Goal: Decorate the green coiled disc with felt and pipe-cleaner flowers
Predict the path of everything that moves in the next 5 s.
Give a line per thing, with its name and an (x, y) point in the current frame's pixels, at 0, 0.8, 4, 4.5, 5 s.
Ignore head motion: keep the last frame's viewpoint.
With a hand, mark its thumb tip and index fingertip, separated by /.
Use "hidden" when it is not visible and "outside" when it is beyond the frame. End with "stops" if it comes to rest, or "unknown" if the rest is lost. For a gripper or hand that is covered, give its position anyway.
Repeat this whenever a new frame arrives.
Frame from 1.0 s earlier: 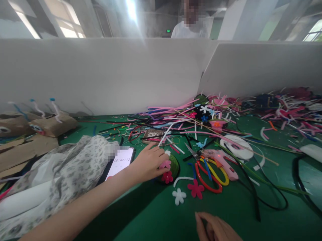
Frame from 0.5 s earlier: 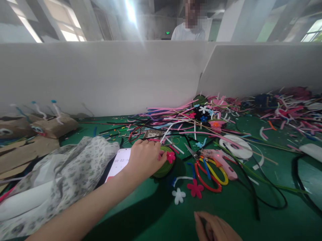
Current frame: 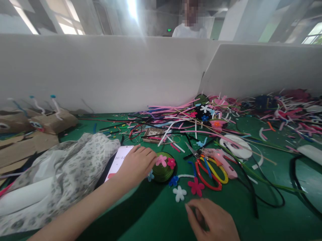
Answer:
green coiled disc with flowers: (162, 168) (158, 162) (171, 183) stops
dark blue flower: (174, 181) (183, 172) hidden hidden (177, 220)
left hand: (157, 158)/(155, 160) (163, 176)/(165, 175) unknown

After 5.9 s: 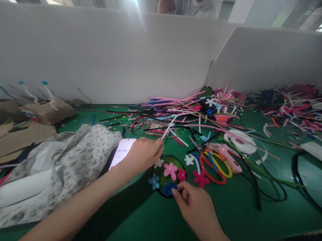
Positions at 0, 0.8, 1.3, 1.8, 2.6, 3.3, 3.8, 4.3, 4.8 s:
green coiled disc with flowers: (169, 176) (169, 176) (169, 176) (168, 172) (165, 162) stops
dark blue flower: (170, 189) (168, 185) (169, 186) (169, 188) (165, 174) (165, 178) stops
pink hot glue gun: (224, 154) (224, 154) (224, 154) (224, 154) (224, 152) (204, 163) (198, 165) (199, 167) (220, 157)
left hand: (161, 147)/(159, 147) (166, 189)/(170, 161) (162, 185)/(167, 159) (164, 192)/(171, 185) (161, 177)/(166, 172) (165, 179)/(168, 171) (166, 182)/(167, 173) (166, 183)/(167, 177) (166, 182)/(166, 176)
right hand: (174, 189)/(178, 197) (172, 187)/(179, 197) (181, 197)/(189, 211) (210, 201)/(213, 214) (219, 156)/(229, 156) (203, 173)/(214, 177) (197, 175)/(207, 182) (200, 175)/(209, 189) (217, 164)/(231, 169)

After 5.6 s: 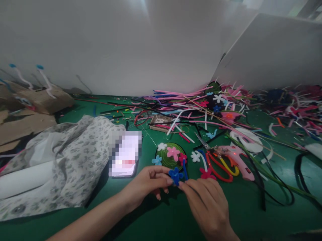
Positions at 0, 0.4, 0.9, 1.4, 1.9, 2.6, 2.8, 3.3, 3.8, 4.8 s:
dark blue flower: (176, 176) (178, 175) (174, 172) (172, 168) stops
blue pipe cleaner: (185, 171) (185, 171) (185, 171) (185, 171) (185, 171) (185, 171) (202, 180) (260, 188) (251, 191) (251, 191)
left hand: (176, 182)/(176, 176) (172, 173)/(174, 173) (164, 174)/(168, 158) (172, 170)/(170, 147) (170, 168)/(171, 149) (171, 168)/(170, 150) (171, 166)/(170, 149) (171, 168)/(173, 150) (168, 170)/(172, 168) (157, 160)/(161, 155)
right hand: (187, 188)/(181, 185) (189, 175)/(185, 176) (181, 167)/(178, 170) (180, 165)/(178, 168) (197, 170)/(187, 156) (226, 173)/(227, 165) (195, 177)/(190, 168) (251, 185)/(247, 172) (185, 172)/(183, 177) (230, 164)/(242, 159)

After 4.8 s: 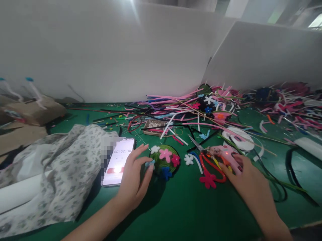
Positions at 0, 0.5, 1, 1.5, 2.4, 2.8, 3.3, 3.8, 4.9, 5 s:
pink hot glue gun: (226, 156) (226, 155) (226, 155) (232, 148) (195, 167) (196, 167) (213, 161) (222, 146) (224, 151) (224, 151)
left hand: (149, 166)/(152, 161) (159, 173)/(162, 154) (158, 172)/(161, 155) (163, 179)/(163, 152) (162, 177)/(164, 152) (162, 176)/(164, 153) (161, 175)/(164, 152) (160, 178)/(165, 163) (163, 179)/(162, 175) (163, 179)/(162, 177)
right hand: (222, 164)/(234, 158) (240, 176)/(239, 167) (238, 182)/(240, 171) (230, 152)/(235, 141) (198, 177)/(194, 165) (199, 178)/(194, 166) (206, 174)/(211, 159) (208, 145)/(208, 144) (153, 125)/(155, 120) (152, 123)/(155, 119)

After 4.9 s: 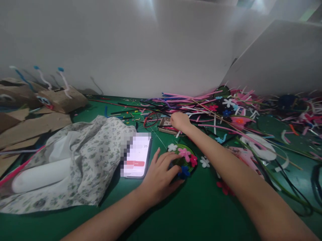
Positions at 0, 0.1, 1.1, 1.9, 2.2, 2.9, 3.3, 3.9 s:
left hand: (181, 177)/(181, 173) (182, 177)/(181, 175) (181, 174)/(181, 175) (180, 174)/(182, 172) (180, 174)/(181, 171) (180, 173)/(181, 171) (179, 173)/(181, 171) (182, 179)/(189, 173)
right hand: (169, 122)/(171, 118) (169, 120)/(171, 117) (191, 173)/(187, 172) (197, 186)/(191, 184) (198, 187)/(194, 189) (201, 188)/(193, 189) (201, 191)/(195, 192) (204, 197)/(201, 200)

